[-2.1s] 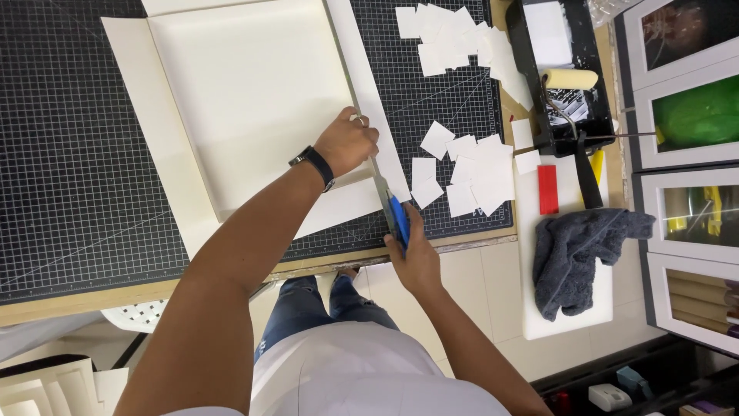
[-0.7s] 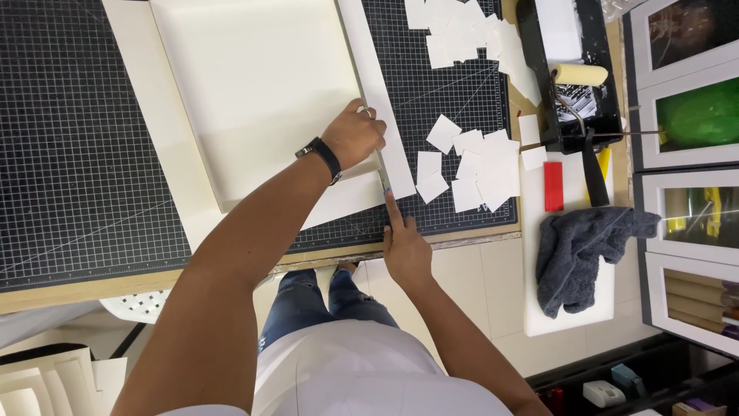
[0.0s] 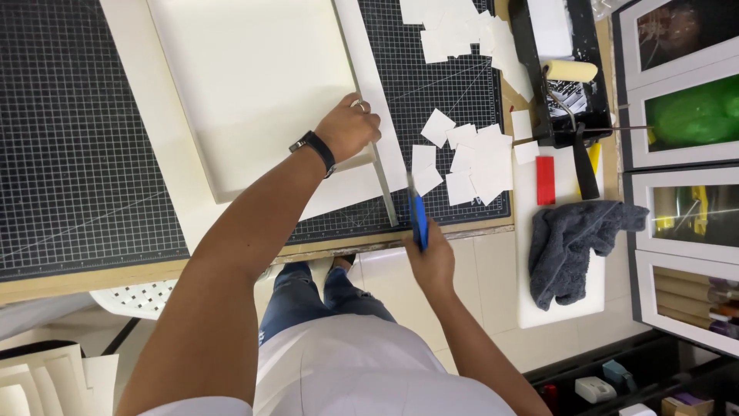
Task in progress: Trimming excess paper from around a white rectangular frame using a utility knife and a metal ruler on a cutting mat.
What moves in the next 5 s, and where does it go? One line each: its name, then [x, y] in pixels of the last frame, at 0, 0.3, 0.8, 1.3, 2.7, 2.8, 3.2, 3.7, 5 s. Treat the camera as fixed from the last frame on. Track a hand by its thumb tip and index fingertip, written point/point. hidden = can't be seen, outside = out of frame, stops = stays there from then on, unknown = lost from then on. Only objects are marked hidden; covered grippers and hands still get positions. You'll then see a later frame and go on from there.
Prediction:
blue utility knife: [418, 215] [403, 186] [446, 165] [375, 187] [335, 204] [337, 200] [339, 201] [326, 214] [320, 212]
L-shaped metal ruler: [354, 81] [353, 77] [371, 75] [280, 103] [255, 111] stops
white paper-covered box frame: [256, 87] [256, 87] [265, 94] [292, 95] [319, 57] stops
left hand: [364, 138]/[367, 139] [327, 147]/[331, 128] [216, 196]/[194, 159] [274, 201]/[249, 169] [289, 175]/[264, 130] [292, 175]/[265, 129] stops
right hand: [401, 239]/[419, 218] [383, 216]/[404, 201] [423, 198]/[425, 164] [351, 229]/[348, 190] [326, 235]/[337, 220] [329, 234]/[339, 219] [329, 233]/[341, 218] [334, 234]/[330, 201] [330, 232]/[324, 196]

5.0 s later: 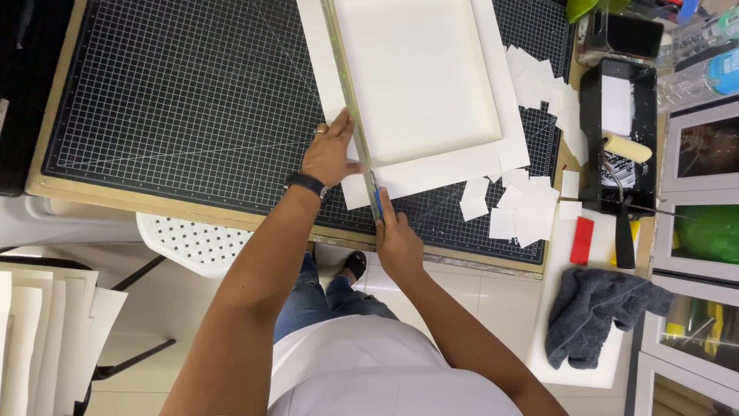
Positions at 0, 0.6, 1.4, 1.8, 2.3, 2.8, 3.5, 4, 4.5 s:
blue utility knife: [378, 203] [384, 225] [387, 203] [384, 197] [488, 200] [498, 223] [473, 231] [444, 217] [442, 217]
L-shaped metal ruler: [350, 99] [350, 103] [342, 99] [344, 99] [447, 102] [478, 126] [463, 135] [426, 201] [423, 203]
white paper-covered box frame: [416, 72] [416, 72] [416, 72] [416, 72] [394, 84] [339, 93] [338, 92] stops
left hand: [362, 168]/[349, 121] [360, 167]/[349, 120] [366, 233]/[353, 209] [326, 207]/[344, 202] [369, 183]/[368, 174] [402, 184]/[392, 183] [443, 136]/[440, 137] [403, 184]/[413, 165] [414, 198]/[428, 188]
right hand: [380, 224]/[385, 190] [388, 250]/[387, 213] [365, 223]/[380, 210] [358, 225]/[365, 191] [454, 233]/[458, 195] [465, 246]/[473, 213] [446, 251]/[455, 224] [418, 237]/[432, 228] [416, 233]/[434, 225]

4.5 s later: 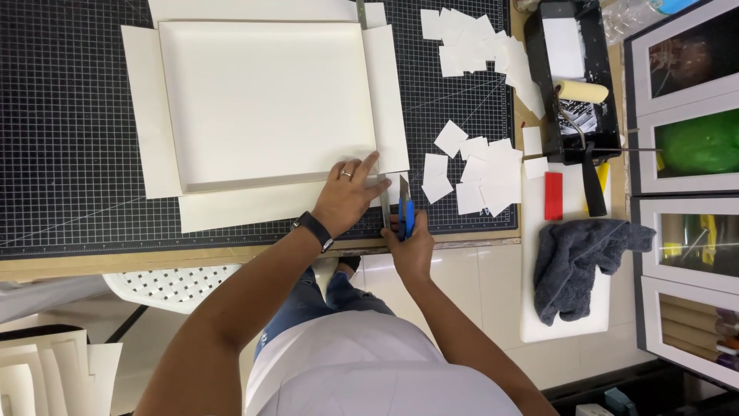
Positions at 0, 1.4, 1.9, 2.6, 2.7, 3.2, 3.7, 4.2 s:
blue utility knife: [405, 209] [391, 213] [401, 251] [449, 129] [439, 93] [410, 35] [397, 31] [392, 32]
L-shaped metal ruler: [385, 199] [381, 196] [381, 199] [382, 182] [382, 182] [370, 107] stops
small white paper square: [395, 187] [395, 187] [406, 197] [425, 193] stops
left hand: [375, 195]/[387, 182] [379, 204]/[380, 183] [377, 203]/[378, 183] [347, 78]/[351, 48] [345, 49]/[347, 21] [351, 38]/[350, 32] [349, 40]/[349, 33] [351, 42]/[354, 29]
right hand: [383, 231]/[400, 219] [390, 229]/[396, 196] [400, 267]/[403, 233] [426, 144]/[440, 136] [413, 119]/[428, 107] [386, 73]/[398, 54] [370, 64]/[385, 50] [368, 61]/[385, 52]

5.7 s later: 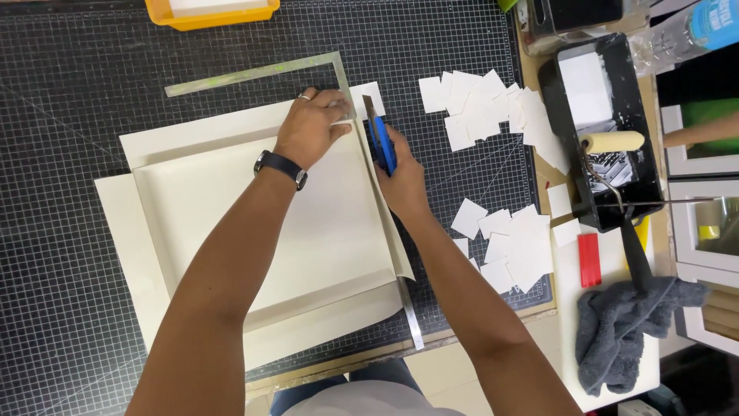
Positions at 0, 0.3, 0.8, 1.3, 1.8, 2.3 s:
blue utility knife: [380, 139] [367, 125] [362, 122] [380, 167] [485, 177] [494, 212]
L-shaped metal ruler: [375, 200] [375, 200] [377, 200] [378, 200] [380, 203] [416, 269]
left hand: [348, 128]/[345, 112] [348, 128]/[346, 115] [351, 127]/[347, 116] [351, 126]/[349, 114] [344, 126]/[350, 110] [323, 313]/[326, 300]
right hand: [372, 162]/[386, 124] [366, 152]/[372, 105] [366, 149]/[365, 103] [382, 190]/[382, 144] [458, 191]/[485, 158] [424, 305]/[415, 290]

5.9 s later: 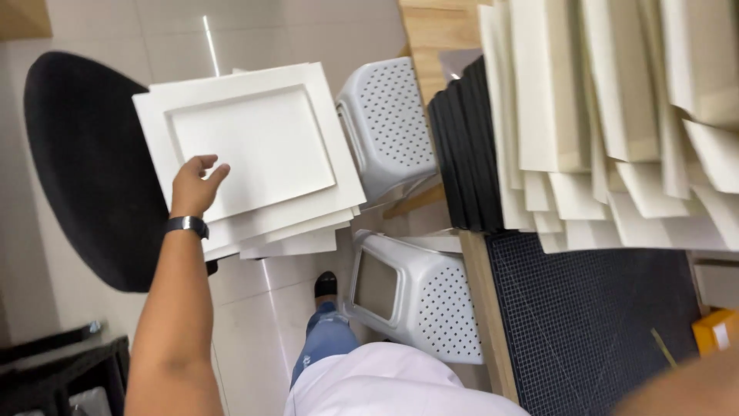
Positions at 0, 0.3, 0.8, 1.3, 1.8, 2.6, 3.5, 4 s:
L-shaped metal ruler: [664, 349] [664, 349] [664, 349] [664, 349] [664, 349] [664, 349] outside outside
white paper-covered box frame: [249, 153] [253, 158] [254, 156] [260, 187] [391, 273] [636, 408] [619, 412] [611, 407]
left hand: [229, 166]/[215, 158] [205, 200]/[166, 195] [199, 190]/[174, 190] [202, 232]/[184, 226] [319, 302]/[313, 284] [665, 376]/[702, 367] outside outside
right hand: outside [351, 190]/[354, 182] [323, 167]/[345, 159] [344, 194]/[351, 184] [474, 345]/[492, 330] outside outside outside

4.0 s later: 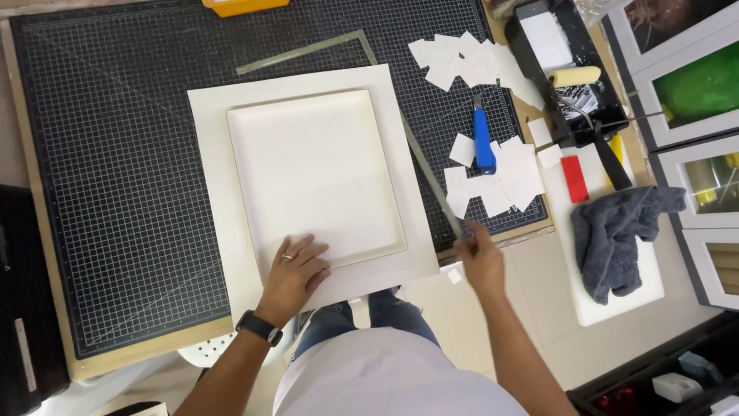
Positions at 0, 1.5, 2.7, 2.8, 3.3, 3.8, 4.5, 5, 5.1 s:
blue utility knife: [482, 138] [482, 138] [482, 138] [482, 138] [477, 129] [443, 230] [436, 225] [440, 231] [446, 246]
L-shaped metal ruler: [412, 141] [398, 121] [399, 121] [398, 121] [391, 122] stops
white paper-covered box frame: [315, 181] [312, 140] stops
left hand: [328, 272]/[326, 268] [399, 159]/[400, 160] [391, 150]/[401, 158] stops
right hand: [456, 245]/[465, 225] [428, 228]/[431, 211] [434, 215]/[435, 200] [437, 212]/[439, 199] [476, 147]/[494, 128] [448, 249]/[454, 224] [443, 247]/[446, 222] [451, 260]/[451, 233] [458, 274]/[458, 248]

